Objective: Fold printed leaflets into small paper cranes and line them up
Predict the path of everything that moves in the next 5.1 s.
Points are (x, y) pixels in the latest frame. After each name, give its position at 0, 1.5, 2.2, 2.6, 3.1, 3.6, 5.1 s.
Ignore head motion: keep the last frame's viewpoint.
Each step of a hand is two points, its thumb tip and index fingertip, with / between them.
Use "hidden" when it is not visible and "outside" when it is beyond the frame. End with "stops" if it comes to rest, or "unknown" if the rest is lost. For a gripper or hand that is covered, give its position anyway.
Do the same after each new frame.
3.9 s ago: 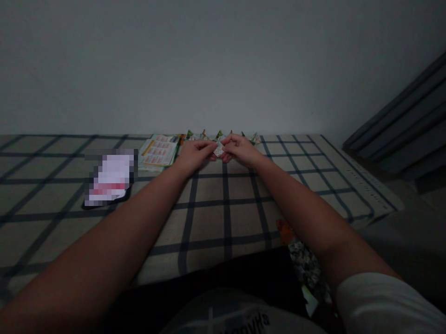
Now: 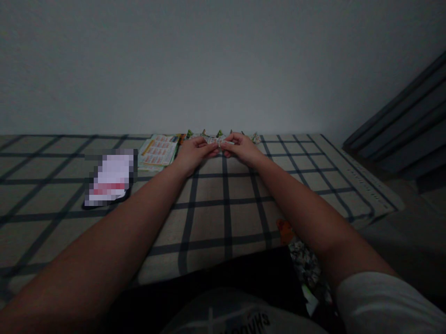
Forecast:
left hand: (220, 145)/(212, 147) (222, 148)/(214, 153) (218, 145)/(209, 153) (218, 139)/(214, 148) (214, 133)/(212, 146) (212, 133)/(212, 146) (206, 128)/(208, 143)
right hand: (218, 144)/(224, 144) (220, 147)/(220, 150) (216, 150)/(220, 151) (217, 148)/(221, 151) (216, 152)/(222, 153) (217, 151)/(220, 154) (216, 147)/(220, 158)

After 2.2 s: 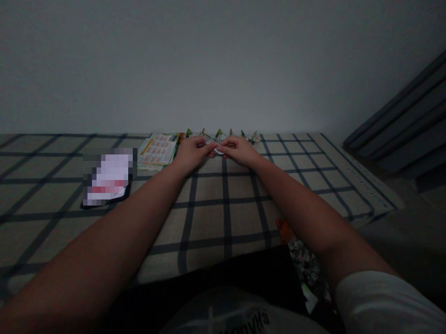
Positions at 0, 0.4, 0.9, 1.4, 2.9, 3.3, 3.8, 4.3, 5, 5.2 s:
small folded paper crane: (218, 148) (218, 146) (215, 145) (215, 144) (211, 142) (210, 141) (215, 141) (218, 144) (219, 146) (217, 148)
left hand: (218, 144)/(209, 152) (218, 138)/(214, 147) (214, 133)/(212, 145) (211, 132)/(212, 145) (206, 127)/(207, 142) (201, 125)/(204, 140) (214, 133)/(212, 142) (218, 142)/(213, 148) unknown
right hand: (215, 149)/(220, 150) (217, 148)/(221, 150) (216, 151)/(222, 153) (216, 151)/(220, 153) (216, 146)/(220, 157) stops

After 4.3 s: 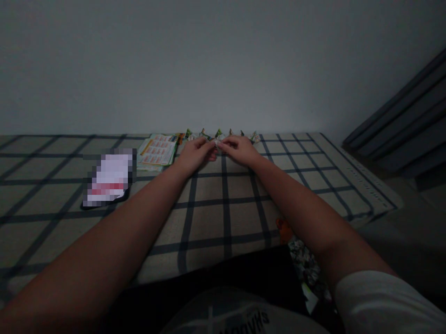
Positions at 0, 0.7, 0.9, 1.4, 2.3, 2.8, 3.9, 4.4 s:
right hand: (217, 144)/(218, 149) (221, 143)/(222, 149) (218, 145)/(219, 149) (219, 145)/(220, 151) (222, 150)/(223, 152) (223, 151)/(224, 154) (225, 149)/(228, 155) (221, 150)/(226, 156)

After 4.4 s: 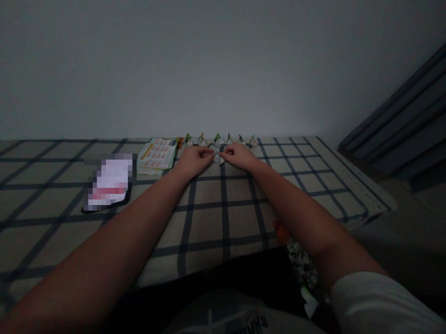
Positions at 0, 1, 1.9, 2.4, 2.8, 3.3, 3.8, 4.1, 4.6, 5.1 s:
small folded paper crane: (218, 156) (216, 155) (265, 140) stops
left hand: (214, 156)/(213, 155) (212, 158)/(214, 153) (263, 153)/(264, 143) (264, 150)/(264, 149) (259, 155)/(264, 151) (227, 142)/(229, 140) (195, 151)/(197, 148) (181, 152)/(185, 146) (177, 153)/(177, 150) (177, 149)/(176, 147)
right hand: (220, 154)/(225, 159) (217, 160)/(221, 158) (265, 142)/(265, 142) (262, 146)/(262, 143) (264, 145)/(264, 143) (228, 137)/(227, 137) (202, 153)/(201, 150) (198, 158)/(196, 157) (199, 160)/(197, 160) (200, 161)/(198, 162)

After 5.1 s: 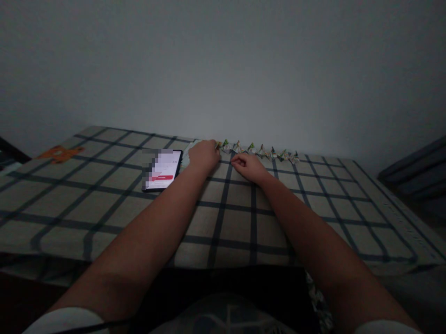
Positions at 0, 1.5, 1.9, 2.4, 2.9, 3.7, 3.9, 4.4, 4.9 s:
printed green and white leaflet: (193, 150) (239, 147) (240, 147) (236, 140) (238, 139) (237, 143) (237, 142) (239, 148) (238, 143)
left hand: (216, 150)/(214, 149) (233, 144)/(231, 145) (236, 146)/(234, 142) (226, 139)/(232, 140) (240, 144)/(236, 141) (239, 146)/(238, 143) (239, 146)/(238, 143) (244, 152)/(243, 146) (244, 150)/(241, 143)
right hand: (233, 165)/(231, 165) (249, 146)/(249, 146) (250, 143)/(256, 140) (245, 147)/(246, 147) (245, 145)/(249, 150) (248, 142)/(251, 149) (248, 143)/(252, 150) (250, 141)/(251, 146) (246, 142)/(248, 147)

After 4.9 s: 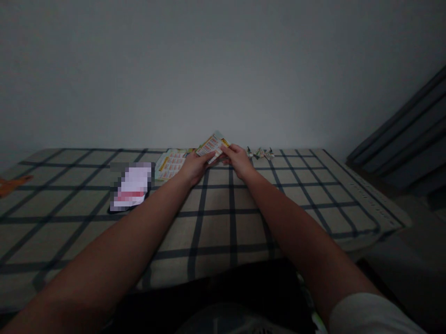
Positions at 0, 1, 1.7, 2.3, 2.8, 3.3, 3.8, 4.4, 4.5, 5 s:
printed green and white leaflet: (213, 148) (220, 154) (221, 154) (219, 155) (220, 158) (217, 152) (215, 150) (219, 152) (219, 153) (217, 148)
right hand: (219, 146)/(222, 151) (225, 144)/(224, 146) (224, 144)/(224, 147) (223, 145)/(224, 148) (228, 141)/(230, 150) (221, 147)/(222, 150) (221, 150)/(221, 151) (224, 155)/(224, 157) stops

